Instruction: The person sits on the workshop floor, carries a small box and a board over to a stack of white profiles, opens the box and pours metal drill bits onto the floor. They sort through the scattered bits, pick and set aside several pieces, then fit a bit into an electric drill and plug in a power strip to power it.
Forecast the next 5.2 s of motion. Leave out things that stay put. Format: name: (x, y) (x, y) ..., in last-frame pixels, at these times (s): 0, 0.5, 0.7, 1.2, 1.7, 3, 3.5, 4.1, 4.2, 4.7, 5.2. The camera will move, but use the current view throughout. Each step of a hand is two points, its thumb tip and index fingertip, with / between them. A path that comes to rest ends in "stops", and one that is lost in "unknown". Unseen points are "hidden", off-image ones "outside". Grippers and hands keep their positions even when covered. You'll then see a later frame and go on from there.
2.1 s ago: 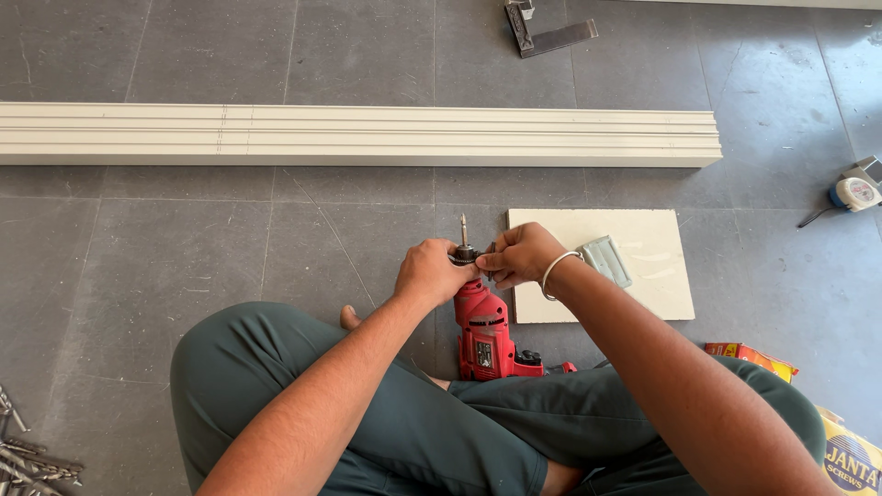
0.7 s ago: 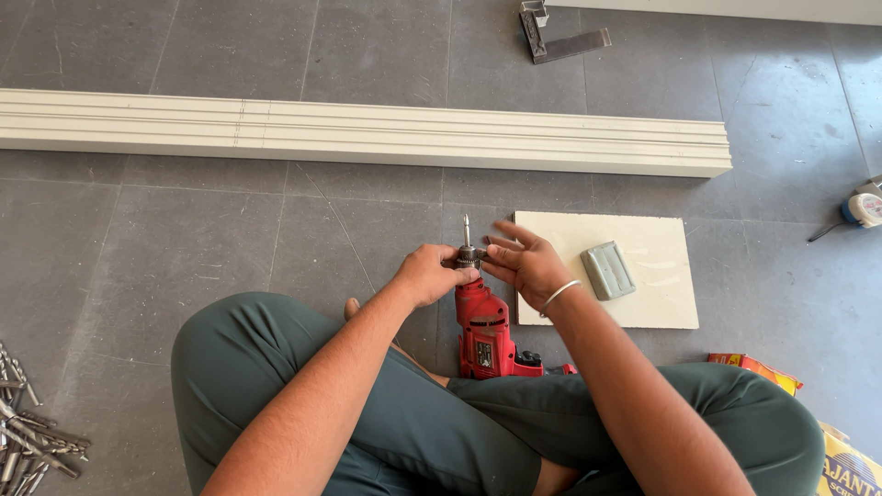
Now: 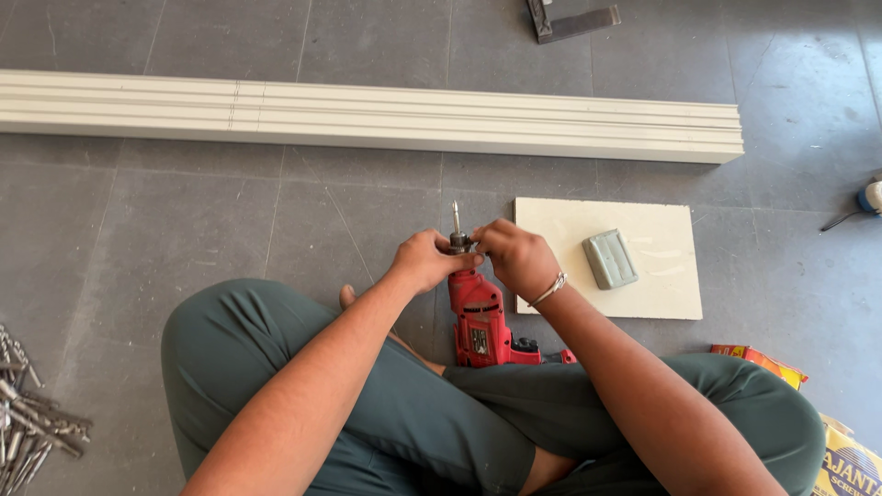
red electric drill: (478, 317) (485, 314) (486, 316) (503, 338) (504, 317) (516, 212) (714, 193) (509, 228) (512, 230) (785, 152) (642, 189)
metal drill bit: (456, 216) (456, 216) (466, 213) (264, 224) (82, 369) stops
black chuck key: (473, 242) (510, 215) (491, 200) (327, 235) (552, 201) (568, 245) stops
left hand: (485, 264)/(451, 249) (501, 259)/(463, 250) (506, 260)/(469, 252) (533, 261)/(516, 248) (523, 258)/(500, 263) (456, 184)/(490, 200) (562, 293)/(572, 313) (460, 223)/(535, 250) (467, 225)/(541, 257) (579, 314)/(583, 321) (559, 302)/(569, 282)
right hand: (491, 247)/(486, 249) (514, 220)/(506, 214) (478, 214)/(477, 210) (290, 223)/(303, 225) (527, 212)/(527, 206) (526, 300)/(536, 267) (657, 286)/(655, 264) (547, 295)/(552, 255) (549, 295)/(556, 256) (722, 279)/(705, 232) (643, 280)/(623, 251)

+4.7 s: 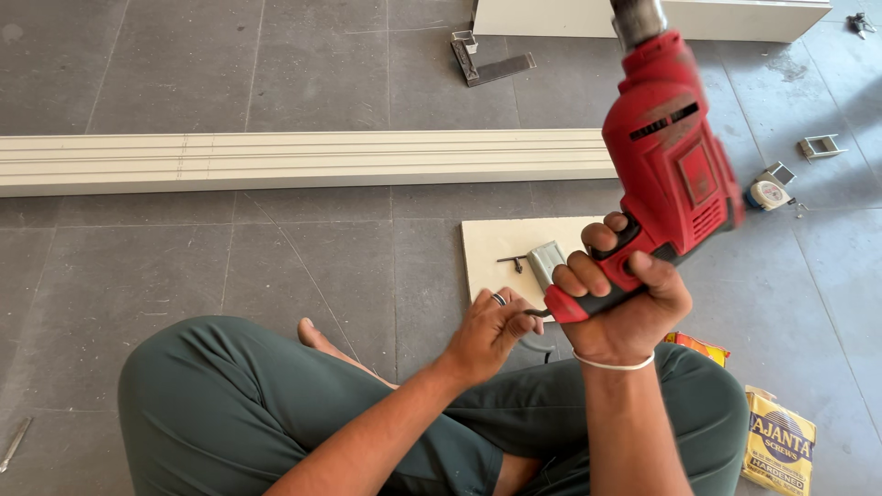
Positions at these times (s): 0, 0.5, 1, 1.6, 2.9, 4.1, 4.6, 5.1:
red electric drill: (664, 158) (566, 201) (609, 189) (519, 199) outside outside outside (818, 282)
left hand: (531, 321)/(536, 329) (514, 315)/(521, 295) (497, 255)/(523, 251) (465, 259)/(481, 223) (851, 378)/(853, 364) (632, 324)/(652, 317) (597, 349)/(617, 339) (563, 483)/(566, 473)
right hand: (636, 268)/(618, 230) (578, 280)/(558, 257) (598, 284)/(613, 253) (509, 265)/(523, 202) outside outside outside (803, 349)/(792, 276)

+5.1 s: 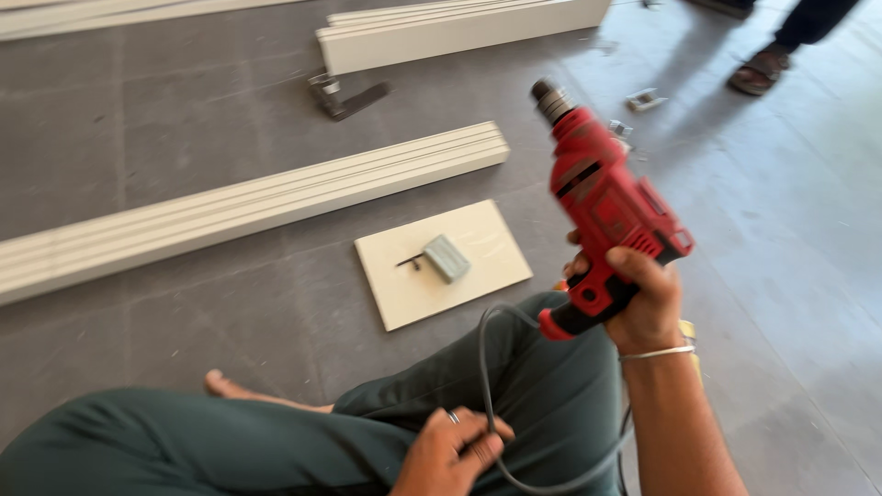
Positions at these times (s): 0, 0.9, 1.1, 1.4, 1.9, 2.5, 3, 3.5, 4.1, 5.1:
red electric drill: (606, 200) (414, 233) (448, 232) (695, 308) outside outside outside stops
black chuck key: (411, 260) (411, 260) (411, 260) (411, 260) (411, 260) (411, 260) (411, 260) (411, 260) (411, 260) (393, 295)
left hand: (499, 443)/(503, 434) (409, 368)/(428, 400) (461, 340)/(469, 374) (624, 477)/(619, 443) (640, 434)/(643, 414) (560, 335)/(566, 348) unknown
right hand: (618, 256)/(604, 202) (432, 284)/(431, 240) (467, 309)/(491, 237) (643, 378)/(720, 327) outside outside outside outside (441, 250)/(459, 224) (396, 302)/(395, 285)

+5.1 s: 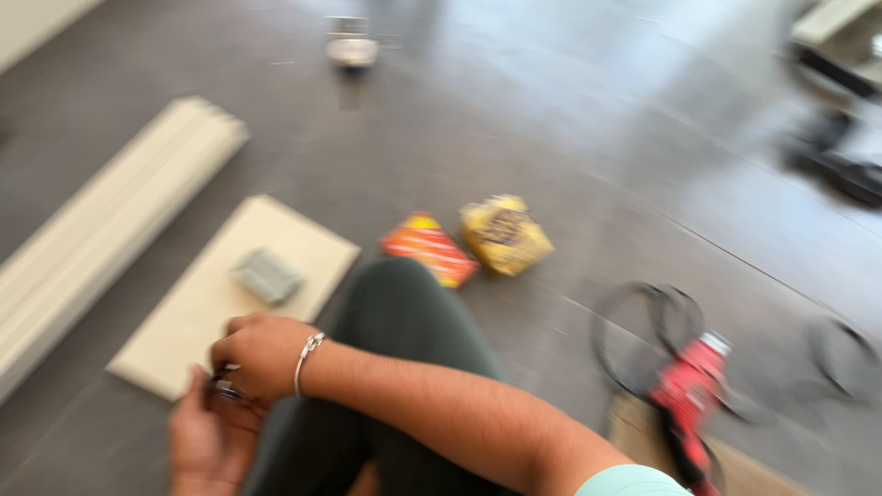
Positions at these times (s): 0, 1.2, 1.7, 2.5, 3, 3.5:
right hand: (237, 377)/(223, 359) outside outside outside/(670, 492) outside/(681, 456) (598, 485)/(621, 440)

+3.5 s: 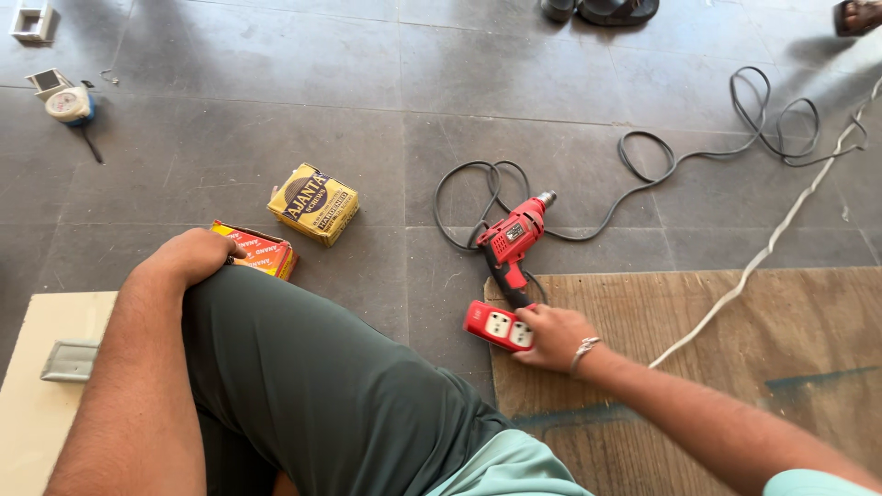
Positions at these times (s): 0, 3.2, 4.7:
orange electric drill: hidden (378, 16) outside
left hand: (247, 246)/(242, 252) (72, 311)/(131, 274) outside
right hand: (518, 357)/(521, 313) (422, 62)/outside (140, 473)/(169, 479)

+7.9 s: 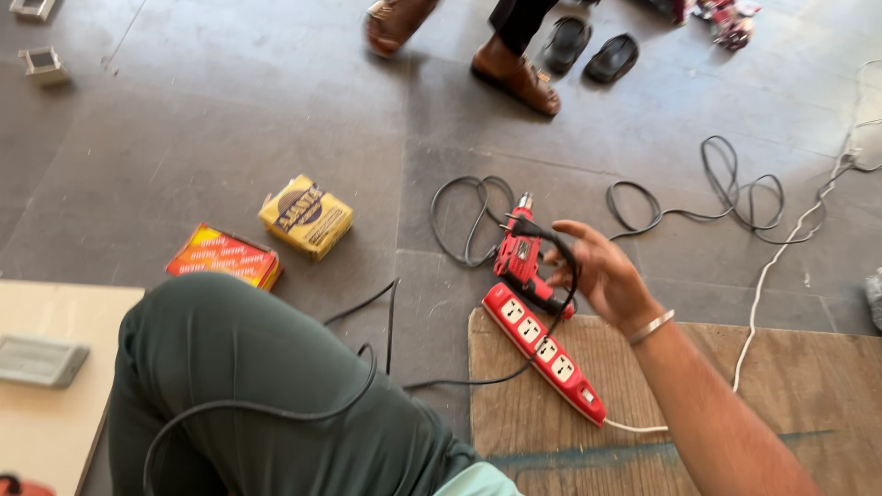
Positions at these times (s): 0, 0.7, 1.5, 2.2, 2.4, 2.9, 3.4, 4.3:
orange electric drill: (19, 486) outside outside outside (12, 356) (71, 460) outside (34, 481)
left hand: (45, 456)/(12, 435) outside outside outside (42, 330)/(53, 314) (50, 461)/(101, 428) outside outside
right hand: (579, 247)/(557, 232) (545, 296)/(539, 290) (345, 301)/(335, 280) (155, 364)/(18, 398) (289, 139)/(283, 168) (159, 426)/(70, 419) outside/(32, 492) outside/(65, 495)

